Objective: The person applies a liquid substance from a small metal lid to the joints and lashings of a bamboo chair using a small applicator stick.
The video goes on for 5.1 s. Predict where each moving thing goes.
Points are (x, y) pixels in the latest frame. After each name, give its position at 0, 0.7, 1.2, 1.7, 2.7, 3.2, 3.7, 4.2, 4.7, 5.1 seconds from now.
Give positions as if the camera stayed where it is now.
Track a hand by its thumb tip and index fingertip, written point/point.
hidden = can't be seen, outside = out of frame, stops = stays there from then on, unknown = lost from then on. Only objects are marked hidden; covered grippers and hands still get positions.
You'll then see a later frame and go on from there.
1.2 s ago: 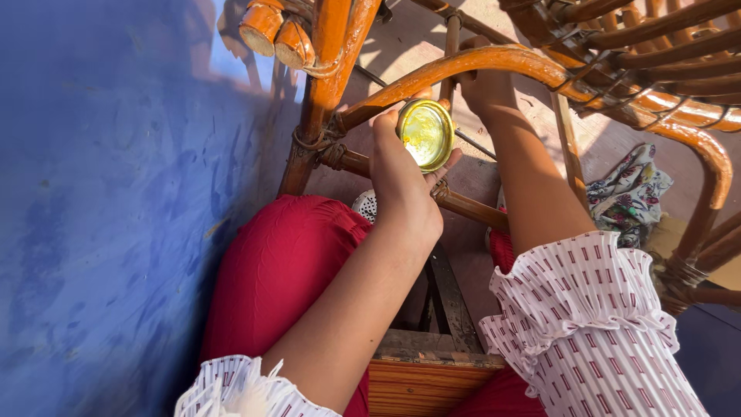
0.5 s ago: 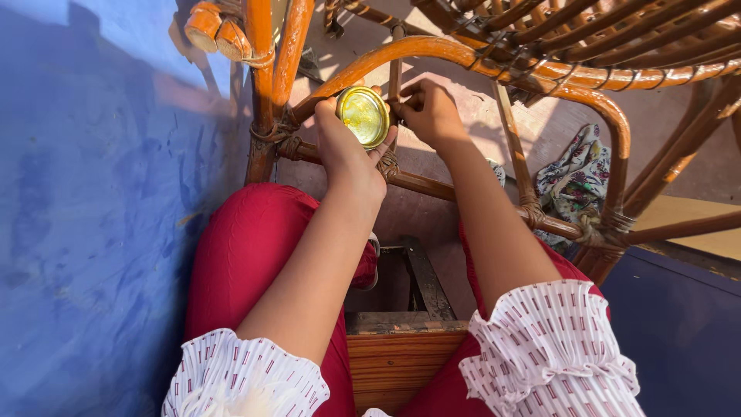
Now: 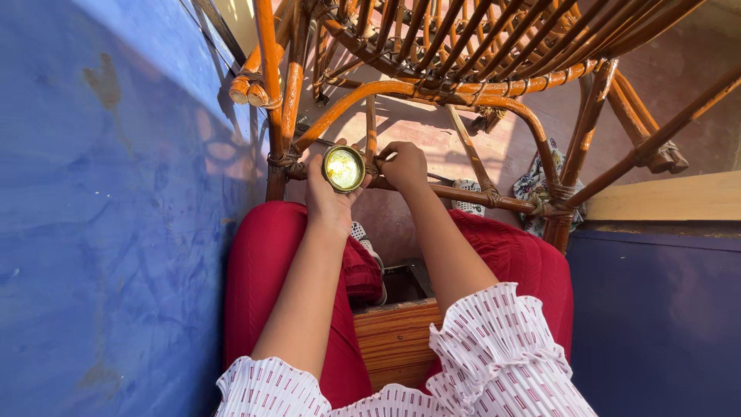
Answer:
small round gold metal lid: (344, 168) (402, 213) (405, 243) (405, 242) (411, 227) (425, 203) (421, 196) (421, 195) (420, 194) (416, 190)
small applicator stick: (380, 161) (442, 225) (421, 243) (411, 249) (499, 199) (482, 190) (479, 196) (482, 189) (477, 176) (480, 181)
left hand: (317, 157)/(344, 142) (371, 198)/(402, 179) (378, 219)/(420, 212) (376, 222)/(420, 219) (389, 201)/(423, 202) (400, 174)/(436, 181) (394, 168)/(433, 173) (394, 168)/(433, 175) (396, 165)/(430, 171) (392, 163)/(429, 168)
right hand: (379, 165)/(383, 159) (447, 235)/(453, 221) (427, 246)/(430, 238) (422, 260)/(419, 248) (501, 204)/(497, 192) (495, 188)/(478, 182) (499, 198)/(479, 190) (496, 188)/(481, 182) (485, 172)/(477, 168) (485, 195)/(468, 191)

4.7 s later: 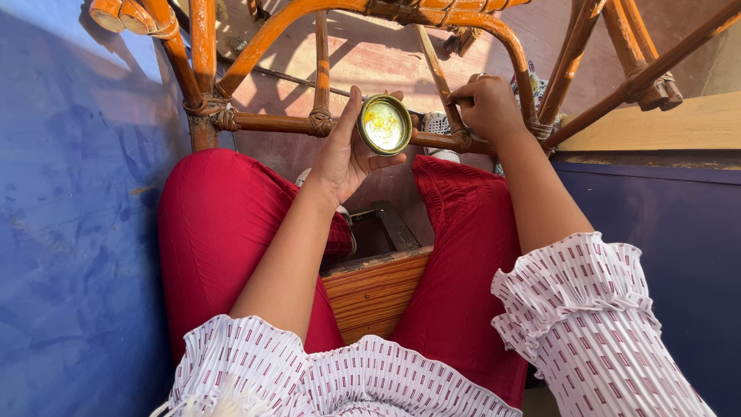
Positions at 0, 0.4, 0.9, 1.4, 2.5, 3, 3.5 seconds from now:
small round gold metal lid: (384, 125) (379, 121) (373, 123) (377, 128) (366, 129) (360, 127) (359, 127)
small applicator stick: (453, 102) (456, 108) (460, 116) (464, 124) hidden hidden hidden
left hand: (351, 90)/(396, 97) (346, 88)/(394, 93) (339, 90)/(387, 94) (344, 95)/(390, 100) (331, 99)/(379, 99) (324, 99)/(371, 97) (321, 100)/(369, 95)
right hand: (462, 97)/(453, 93) (462, 123)/(443, 120) (451, 120)/(444, 119) (476, 126)/(471, 120) (478, 125)/(467, 120) (463, 128)/(451, 123) (487, 123)/(479, 116)

